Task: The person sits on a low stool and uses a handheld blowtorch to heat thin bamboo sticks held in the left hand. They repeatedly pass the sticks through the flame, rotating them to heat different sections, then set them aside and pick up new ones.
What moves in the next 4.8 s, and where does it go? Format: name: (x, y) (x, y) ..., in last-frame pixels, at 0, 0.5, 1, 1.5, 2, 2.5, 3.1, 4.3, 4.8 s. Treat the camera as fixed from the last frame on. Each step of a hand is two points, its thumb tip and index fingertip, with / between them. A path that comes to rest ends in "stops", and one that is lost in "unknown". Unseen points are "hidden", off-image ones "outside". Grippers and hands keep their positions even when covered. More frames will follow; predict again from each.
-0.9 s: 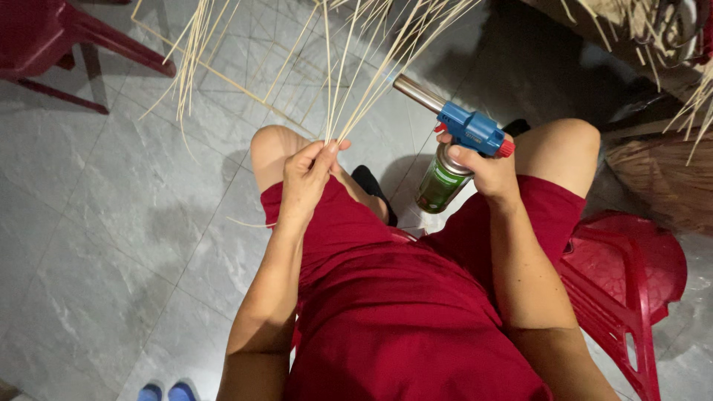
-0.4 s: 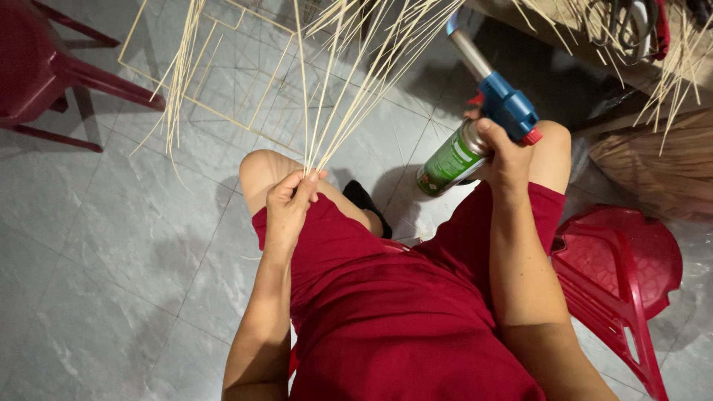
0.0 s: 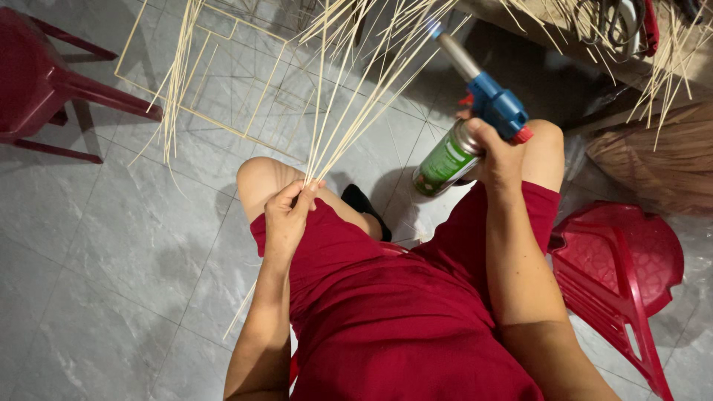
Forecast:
blue blowtorch with green gas canister: (483, 118) (463, 132) (443, 146) (469, 129) (415, 167) (411, 172) (428, 156) (473, 124) (505, 124)
bundle of thin bamboo sticks: (336, 136) (334, 156) (332, 164) (331, 155) (325, 124) (318, 125) (325, 110) (118, 83) (107, 106)
left hand: (315, 185)/(321, 182) (318, 186)/(321, 180) (322, 184)/(323, 177) (317, 180)/(319, 178) (316, 164)/(325, 158) (312, 161)/(325, 160) (314, 164)/(327, 167) (178, 122)/(190, 115) (235, 124)/(243, 110)
right hand: (474, 125)/(480, 98) (453, 144)/(454, 114) (433, 161)/(430, 134) (458, 135)/(462, 106) (406, 184)/(403, 166) (401, 190)/(398, 171) (417, 168)/(414, 143) (463, 129)/(466, 105) (500, 132)/(493, 100)

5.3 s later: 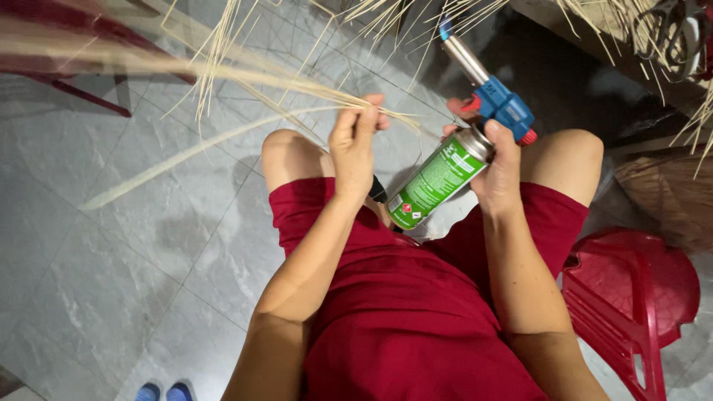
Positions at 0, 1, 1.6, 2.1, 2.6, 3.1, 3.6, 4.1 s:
blue blowtorch with green gas canister: (489, 120) (437, 131) (432, 134) (432, 158) (433, 157) (442, 150) (439, 153) (430, 157)
bundle of thin bamboo sticks: (223, 74) (326, 145) (392, 137) (335, 98) (349, 109) (350, 108) (342, 106) (339, 106)
left hand: (370, 110)/(377, 101) (373, 188)/(378, 172) (351, 171)/(359, 164) (318, 148)/(330, 146) (331, 152)/(340, 147) (333, 151)/(339, 141) (328, 147)/(336, 144) (325, 147)/(334, 144)
right hand: (493, 124)/(471, 103) (425, 137)/(427, 120) (418, 138)/(424, 114) (419, 170)/(418, 153) (420, 164)/(421, 145) (429, 156)/(429, 134) (426, 162)/(425, 143) (417, 169)/(415, 149)

